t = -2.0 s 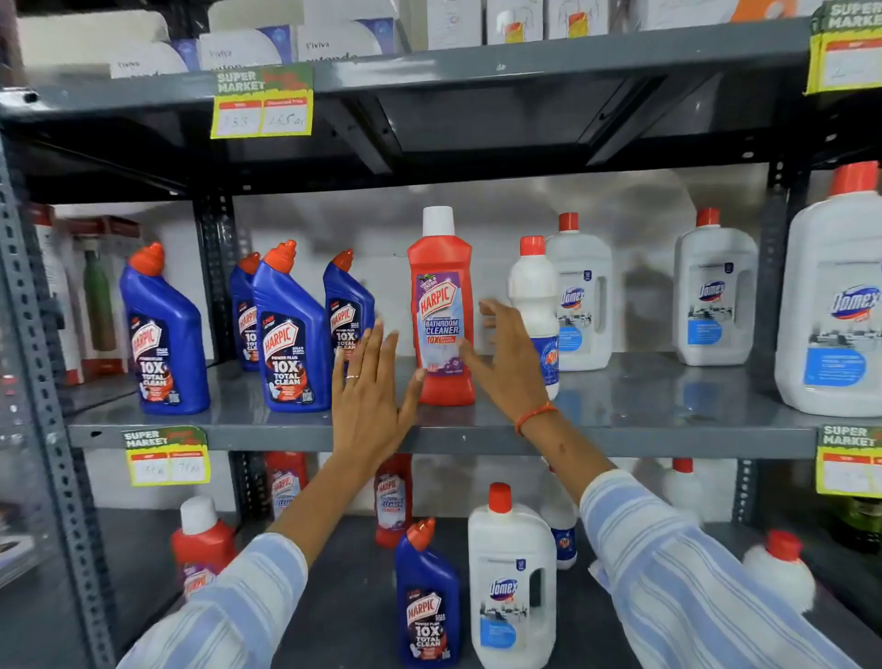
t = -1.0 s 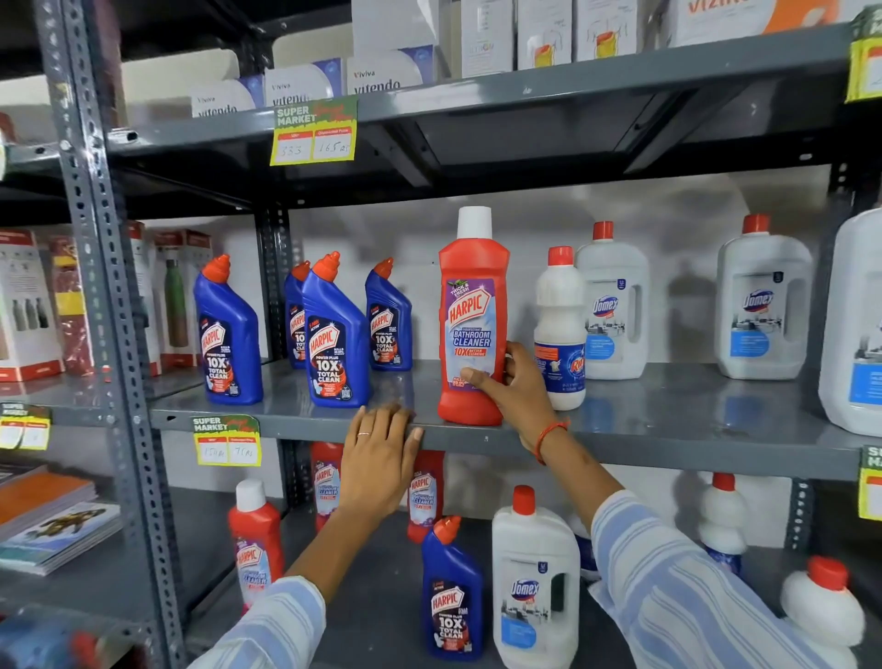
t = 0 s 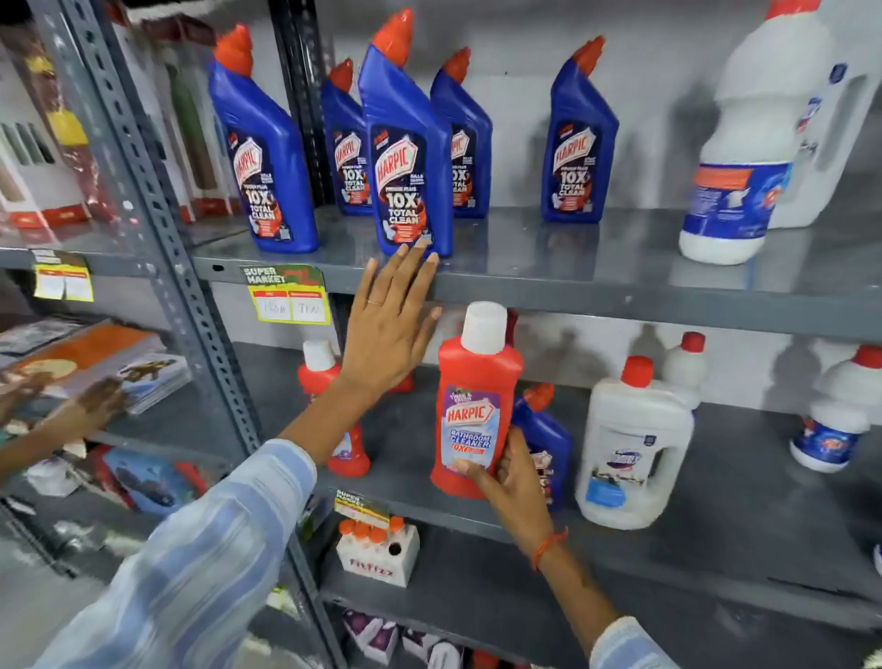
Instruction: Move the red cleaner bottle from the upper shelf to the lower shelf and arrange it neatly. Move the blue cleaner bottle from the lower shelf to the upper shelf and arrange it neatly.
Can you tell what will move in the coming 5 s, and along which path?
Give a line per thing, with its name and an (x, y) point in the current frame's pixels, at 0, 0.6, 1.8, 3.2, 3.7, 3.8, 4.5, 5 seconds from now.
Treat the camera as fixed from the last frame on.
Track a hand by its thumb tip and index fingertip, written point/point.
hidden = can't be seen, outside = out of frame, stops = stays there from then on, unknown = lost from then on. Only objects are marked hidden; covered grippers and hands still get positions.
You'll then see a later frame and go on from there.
red Harpic bathroom cleaner bottle: (473, 407) (458, 419) (467, 411) (470, 417) (464, 424) stops
blue Harpic toilet cleaner bottle: (543, 448) (543, 448) (543, 448) (543, 448) (533, 450) (536, 448) (541, 436) (631, 133)
left hand: (434, 301)/(429, 254) (442, 302)/(428, 255) (446, 300)/(430, 258) (447, 299)/(431, 258) (475, 313)/(440, 264) (486, 323)/(454, 271) (486, 303)/(473, 256) (503, 271)/(496, 244)
right hand: (459, 465)/(479, 431) (447, 466)/(461, 437) (426, 431)/(483, 436) (431, 453)/(488, 446) (491, 460)/(546, 461) (499, 453)/(568, 457) (496, 444)/(576, 423) (546, 167)/(710, 110)

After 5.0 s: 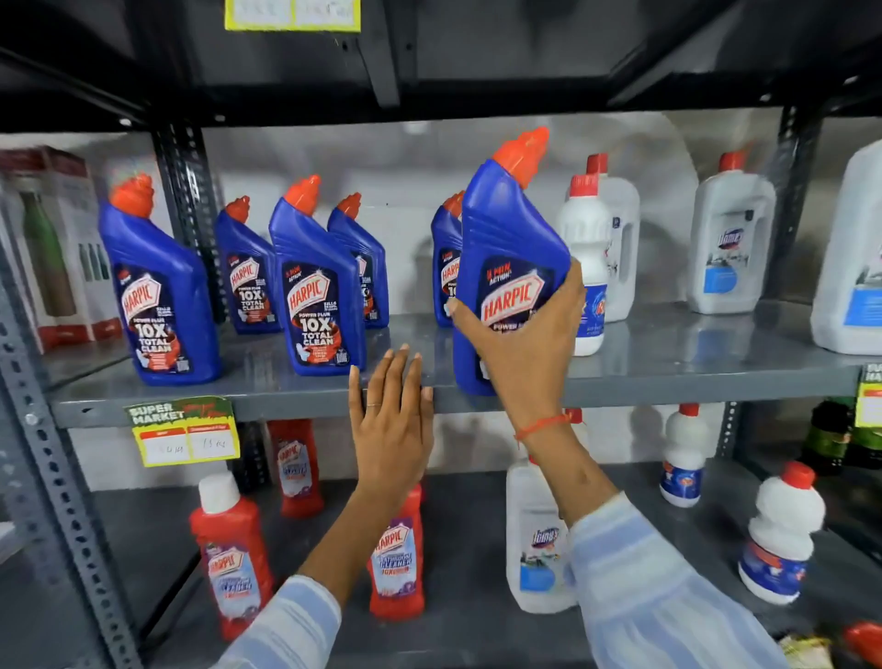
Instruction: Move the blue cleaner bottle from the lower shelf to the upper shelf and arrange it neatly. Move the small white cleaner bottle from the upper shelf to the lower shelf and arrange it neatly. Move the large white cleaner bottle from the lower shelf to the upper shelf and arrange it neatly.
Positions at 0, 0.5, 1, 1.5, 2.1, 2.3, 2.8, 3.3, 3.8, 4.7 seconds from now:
blue Harpic toilet cleaner bottle: (507, 272) (469, 275) stops
small white cleaner bottle with red cap: (584, 265) (584, 265) (578, 259) (580, 267) (700, 409) (654, 490) (619, 528) (618, 530) (630, 529) (630, 529)
large white Domex cleaner bottle: (539, 531) (539, 531) (539, 531) (539, 531) (539, 531) (539, 531) (539, 531) (539, 531) (544, 520) (653, 454)
left hand: (421, 381)/(409, 355) (420, 381)/(400, 350) (515, 380)/(488, 339) (597, 375)/(558, 337) (611, 390)/(580, 352) (612, 391)/(580, 354) (608, 391)/(577, 357) (609, 390)/(577, 357) (544, 398)/(526, 360) (561, 386)/(532, 361)
right hand: (451, 299)/(556, 259) (434, 288)/(517, 253) (536, 299)/(608, 265) (567, 327)/(605, 307) (661, 484)/(711, 450) (627, 544)/(672, 514) (595, 580)/(639, 554) (605, 592)/(649, 553) (527, 581)/(565, 528) (619, 474)/(661, 433)

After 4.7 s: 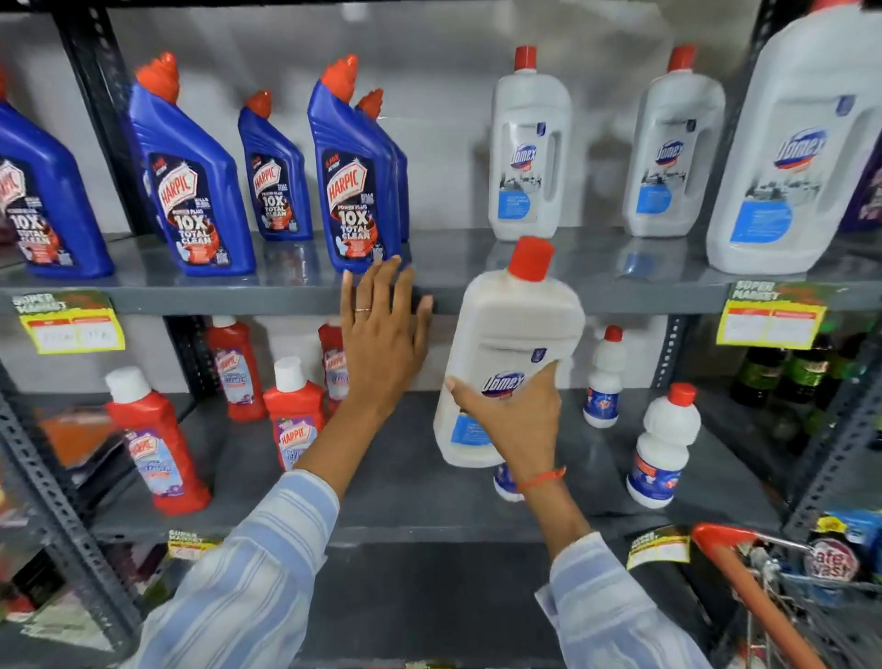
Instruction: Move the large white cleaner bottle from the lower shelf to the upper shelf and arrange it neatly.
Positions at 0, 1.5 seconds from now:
large white Domex cleaner bottle: (507, 359) (562, 147)
left hand: (424, 290)/(406, 267) (472, 271)/(440, 254)
right hand: (452, 370)/(512, 338) (499, 193)/(582, 145)

